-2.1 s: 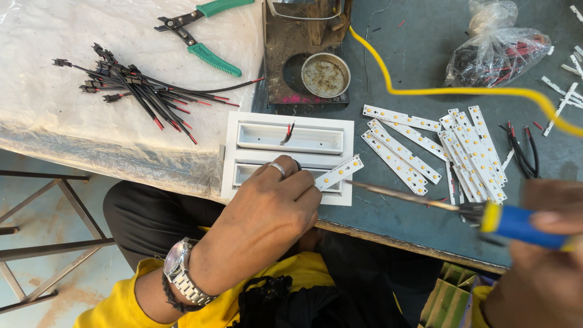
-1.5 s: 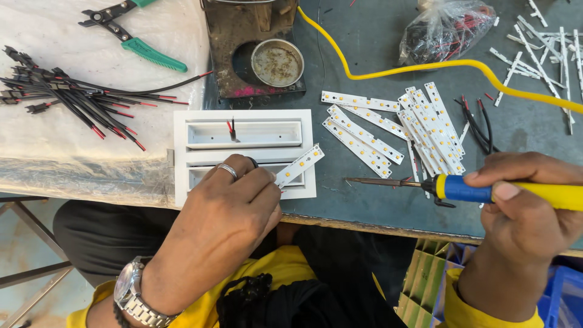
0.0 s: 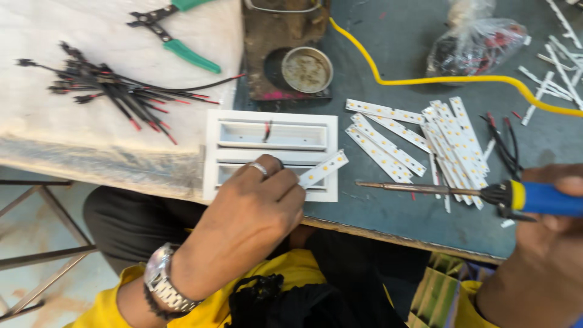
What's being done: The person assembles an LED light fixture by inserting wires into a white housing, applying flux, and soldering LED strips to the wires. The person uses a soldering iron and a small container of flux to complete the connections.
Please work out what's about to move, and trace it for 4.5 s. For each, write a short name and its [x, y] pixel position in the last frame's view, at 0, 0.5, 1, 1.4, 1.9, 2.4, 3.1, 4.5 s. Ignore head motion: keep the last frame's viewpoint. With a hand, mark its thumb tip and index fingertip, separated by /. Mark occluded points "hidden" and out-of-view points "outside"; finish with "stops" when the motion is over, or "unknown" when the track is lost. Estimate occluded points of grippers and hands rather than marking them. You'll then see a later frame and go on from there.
blue and yellow soldering iron: [543, 199] [449, 202] [446, 199] [463, 200] [443, 202] [458, 201] [498, 148] [419, 169]
white LED strip: [319, 172] [319, 171] [319, 171] [320, 171] [319, 171] [319, 171] [331, 170] [333, 185]
left hand: [294, 212]/[286, 210] [290, 212]/[285, 209] [286, 212]/[285, 207] [291, 219]/[284, 206] [288, 219]/[285, 207] [283, 211]/[283, 205] [303, 200]/[295, 195] [301, 190]/[297, 186]
right hand: [573, 203]/[548, 202] [503, 214]/[473, 198] [497, 205]/[474, 193] [518, 210]/[488, 198] [496, 210]/[468, 191] [510, 212]/[481, 194] [515, 209]/[526, 169] [346, 198]/[389, 194]

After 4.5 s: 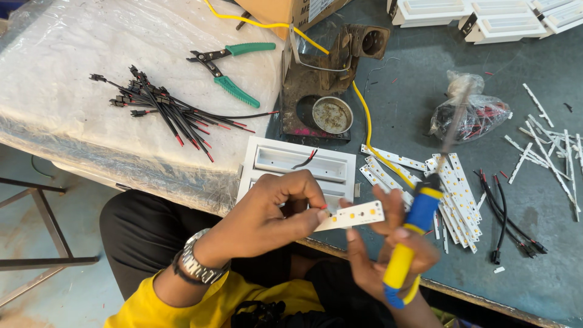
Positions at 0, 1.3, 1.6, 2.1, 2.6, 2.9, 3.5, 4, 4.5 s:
blue and yellow soldering iron: [422, 211] [397, 191] [395, 190] [396, 190] [401, 193] [402, 188] [416, 208] [464, 223] [436, 250]
white LED strip: [346, 217] [325, 217] [324, 217] [324, 219] [325, 217] [327, 213] [326, 212] [323, 214] [321, 215]
left hand: [322, 217]/[317, 213] [315, 222]/[311, 221] [312, 219]/[308, 216] [312, 218]/[307, 217] [312, 218]/[305, 217] [313, 214]/[306, 213] [314, 213]/[306, 213] [310, 214]/[303, 212] [309, 213]/[301, 212]
right hand: [353, 232]/[396, 230] [335, 222]/[369, 209] [334, 221]/[369, 209] [334, 222]/[369, 209] [337, 223]/[368, 208] [339, 219]/[372, 204] [375, 237]/[395, 223] [510, 278]/[494, 234] [494, 283]/[470, 264]

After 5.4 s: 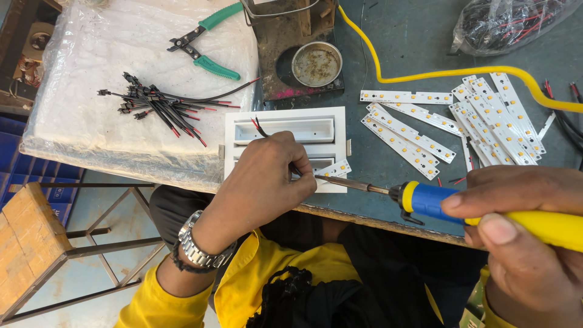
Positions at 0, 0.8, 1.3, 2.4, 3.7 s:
blue and yellow soldering iron: [435, 201] [533, 188] [471, 200] [471, 196] [468, 194]
white LED strip: [324, 173] [326, 172] [333, 167] stops
left hand: [308, 178]/[301, 177] [310, 171]/[305, 171] [312, 167]/[305, 169] stops
right hand: [503, 218]/[476, 206] outside/[569, 194] [565, 222]/[525, 199] [569, 216]/[534, 196] [553, 195]/[522, 193]

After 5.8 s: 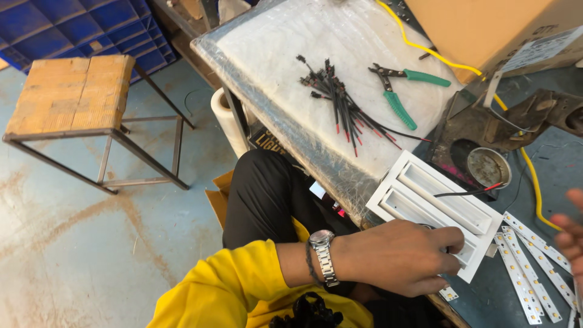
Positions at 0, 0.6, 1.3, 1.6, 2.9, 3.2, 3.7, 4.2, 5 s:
white LED strip: [442, 287] [439, 289] [439, 289] [439, 289] [439, 289] [439, 289] [439, 289] [439, 289] [422, 294]
white two-slot light housing: [435, 215] [435, 215] [435, 215] [435, 215] [435, 215] [435, 215] [435, 215] [435, 215] [434, 232]
black cable with red and black leads: [466, 192] [466, 192] [466, 192] [466, 192] [435, 230] [437, 232] [438, 230] [436, 222] [463, 207]
black cable with red and black leads: [426, 227] [444, 260] [444, 260] [444, 260] [444, 260] [444, 260] [444, 260] [444, 260] [434, 261]
left hand: [439, 288]/[443, 274] outside unknown
right hand: outside/[579, 213] outside outside outside outside/[520, 311] [471, 280]/[511, 262] [461, 276]/[498, 262] [508, 230]/[546, 190] [468, 179]/[494, 156]

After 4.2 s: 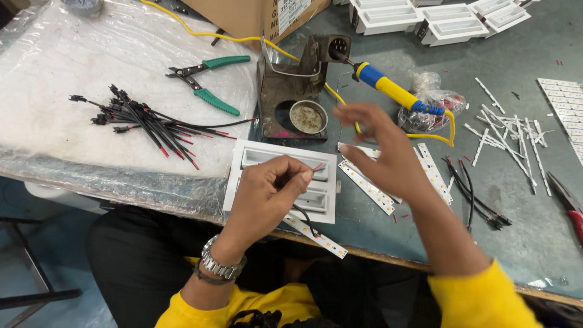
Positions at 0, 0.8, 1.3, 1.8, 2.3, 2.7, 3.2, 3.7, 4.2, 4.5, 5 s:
white LED strip: [315, 236] [312, 244] [312, 245] [309, 250] stops
round metal flux tin: [308, 117] [310, 107] [378, 153] [356, 174] [356, 171] [352, 170] [348, 171] [344, 173] [344, 174] [346, 175] [357, 174]
white two-slot light housing: [281, 181] [289, 191] [288, 186] stops
black cable with red and black leads: [297, 177] [307, 157] [308, 169] [301, 185] [303, 187] [302, 183] stops
left hand: [309, 175]/[309, 177] [313, 153]/[312, 155] [312, 168]/[308, 170] [309, 186]/[303, 190] [312, 189]/[306, 191] [313, 186]/[308, 185] stops
right hand: [343, 152]/[346, 109] [310, 125]/[317, 97] [368, 179]/[405, 116] [339, 205]/[391, 149] [337, 200]/[392, 144] [339, 194]/[380, 143] [342, 192]/[374, 143] [342, 193]/[365, 147] [343, 194]/[364, 149] [347, 196]/[368, 149] [343, 202]/[393, 149]

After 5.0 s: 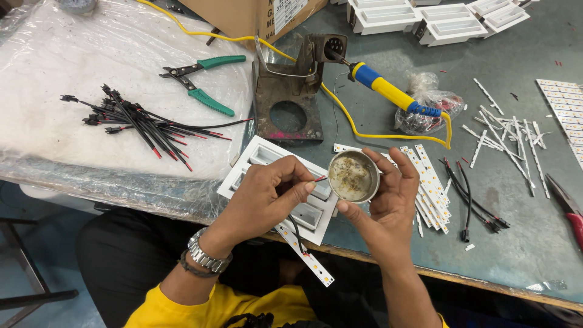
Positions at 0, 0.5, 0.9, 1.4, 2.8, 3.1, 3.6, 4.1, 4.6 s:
right hand: [339, 205]/[390, 151] [348, 204]/[378, 148] [352, 205]/[374, 149] [350, 206]/[377, 149] [344, 208]/[404, 154] [342, 207]/[402, 162] [343, 211]/[403, 165] stops

